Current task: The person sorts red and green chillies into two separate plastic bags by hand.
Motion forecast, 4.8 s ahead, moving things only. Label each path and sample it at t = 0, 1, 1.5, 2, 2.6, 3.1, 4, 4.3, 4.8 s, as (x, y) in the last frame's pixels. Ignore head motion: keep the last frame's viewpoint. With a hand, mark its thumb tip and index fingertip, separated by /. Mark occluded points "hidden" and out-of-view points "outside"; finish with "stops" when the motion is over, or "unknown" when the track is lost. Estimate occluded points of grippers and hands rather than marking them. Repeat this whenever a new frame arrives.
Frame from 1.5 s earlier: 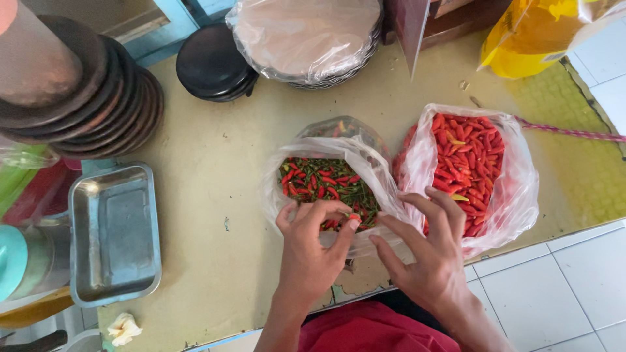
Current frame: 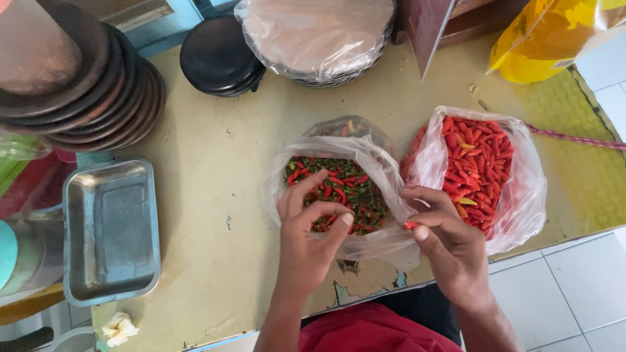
small red chilli: hidden hidden hidden (370, 228) (368, 228) (383, 240) hidden hidden hidden
left hand: (348, 223)/(346, 215) (340, 220)/(333, 218) (368, 226)/(360, 215) (362, 235)/(355, 223) (357, 232)/(356, 224) (361, 240)/(369, 236) (345, 224)/(338, 215) (353, 218)/(344, 216) (360, 224)/(353, 214)
right hand: (417, 230)/(405, 225) (473, 185)/(477, 178) (376, 237)/(382, 214) (382, 232)/(377, 220) (380, 237)/(378, 223) (384, 255)/(380, 238) (457, 190)/(464, 182) (477, 177)/(492, 153) (386, 238)/(393, 227)

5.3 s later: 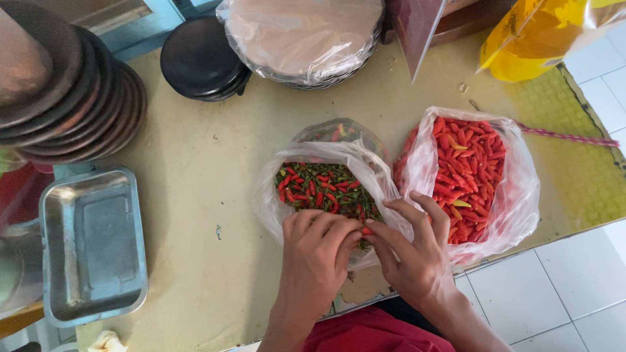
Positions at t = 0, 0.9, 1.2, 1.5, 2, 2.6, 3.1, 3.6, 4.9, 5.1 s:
plastic bag of mixed green and red chillies: (326, 194) (326, 194) (326, 194) (328, 203) (305, 216) (281, 241) (287, 227) (277, 224) (272, 212) (278, 209)
small red chilli: (367, 231) (430, 199) hidden hidden hidden hidden hidden hidden hidden hidden
left hand: (358, 236)/(356, 224) (337, 221)/(337, 211) (305, 207)/(280, 187) (286, 203)/(270, 199) (238, 218)/(248, 212) (234, 252)/(206, 238) (230, 179)/(237, 186) (231, 174)/(237, 174) (230, 157)/(242, 158) (232, 154)/(244, 158)
right hand: (374, 235)/(373, 221) (434, 209)/(433, 197) (464, 197)/(470, 182) (369, 228)/(394, 191) (382, 196)/(377, 194) (351, 173)/(339, 181) (330, 160)/(327, 159) (314, 164)/(309, 155) (244, 212)/(247, 175) (262, 233)/(249, 202)

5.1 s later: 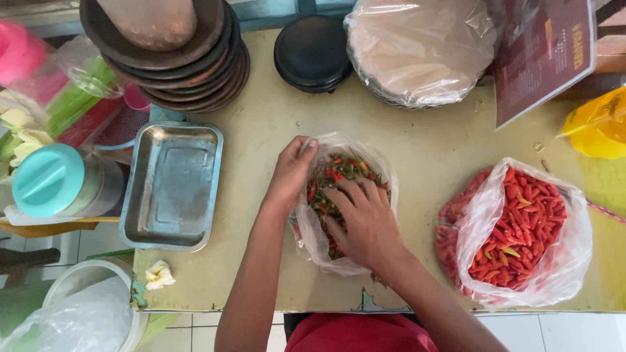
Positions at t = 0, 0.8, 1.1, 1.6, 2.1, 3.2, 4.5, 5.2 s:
plastic bag of red chillies: (515, 233) (515, 233) (515, 233) (515, 233) (515, 233) (515, 233) (516, 228) (450, 208)
left hand: (314, 141)/(321, 147) (311, 167)/(308, 164) (340, 155)/(324, 144) (334, 143)/(342, 144) (335, 143)/(338, 137) (317, 133)/(310, 129) (516, 218)/(477, 188) (399, 201)/(391, 191)
right hand: (328, 221)/(328, 191) (323, 256)/(329, 214) (330, 182)/(341, 161) (317, 197)/(350, 153) (314, 201)/(326, 173) (319, 237)/(325, 205) (568, 237)/(605, 232) (553, 207)/(552, 201)

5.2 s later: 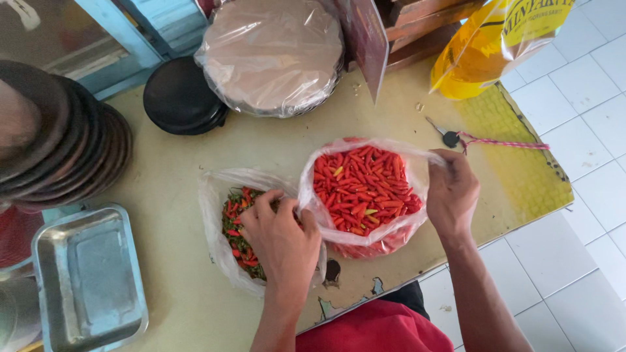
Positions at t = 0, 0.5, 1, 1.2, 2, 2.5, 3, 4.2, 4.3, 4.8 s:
small red chilli: hidden hidden hidden hidden (265, 239) (282, 236) (288, 239) (325, 214) hidden hidden
left hand: (305, 213)/(296, 205) (319, 224)/(311, 219) (242, 233)/(234, 224) (283, 239)/(277, 229) (265, 249)/(257, 244) (285, 246)/(277, 241) (282, 253)/(270, 238) (250, 236)/(246, 227) (261, 240)/(253, 235) (277, 256)/(267, 252)
right hand: (435, 164)/(434, 158) (430, 170)/(431, 165) (389, 188)/(403, 177) (335, 213)/(340, 203) (297, 237)/(295, 224) (285, 243)/(282, 229) (297, 244)/(294, 229) (333, 220)/(325, 218) (339, 212)/(335, 206) (360, 198)/(359, 183)

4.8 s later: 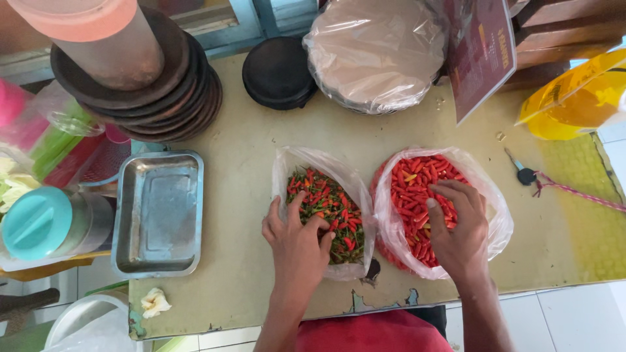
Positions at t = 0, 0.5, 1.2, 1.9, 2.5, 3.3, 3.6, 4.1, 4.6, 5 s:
small red chilli: hidden (339, 216) (355, 224) (355, 235) (376, 229) hidden hidden hidden hidden hidden
left hand: (332, 236)/(324, 230) (333, 225)/(330, 217) (345, 228)/(341, 223) (346, 235)/(344, 234) (331, 228)/(332, 227) (318, 221)/(321, 211) (323, 214)/(317, 210) (356, 224)/(352, 216) (353, 231)/(348, 222) (351, 234)/(349, 228)
right hand: (432, 204)/(435, 189) (386, 224)/(386, 209) (357, 232)/(357, 217) (356, 242)/(357, 231) (376, 238)/(371, 237) (422, 204)/(426, 197) (422, 203)/(432, 188) (364, 232)/(368, 211) (363, 236)/(366, 217) (360, 240)/(360, 225)

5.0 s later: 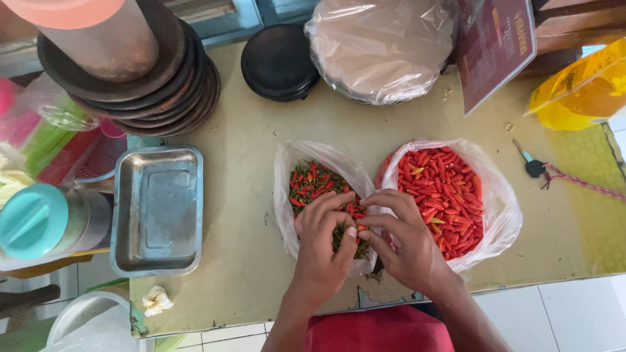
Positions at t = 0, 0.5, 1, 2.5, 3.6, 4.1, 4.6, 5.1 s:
small red chilli: (361, 228) (385, 213) hidden hidden hidden hidden hidden hidden
left hand: (352, 231)/(351, 225) (326, 211)/(322, 205) (344, 227)/(338, 217) (348, 228)/(347, 221) (350, 229)/(347, 226) (347, 229)/(345, 224) stops
right hand: (361, 237)/(362, 222) (384, 224)/(382, 214) (419, 203)/(426, 193) (360, 230)/(364, 218) (360, 235)/(362, 226) stops

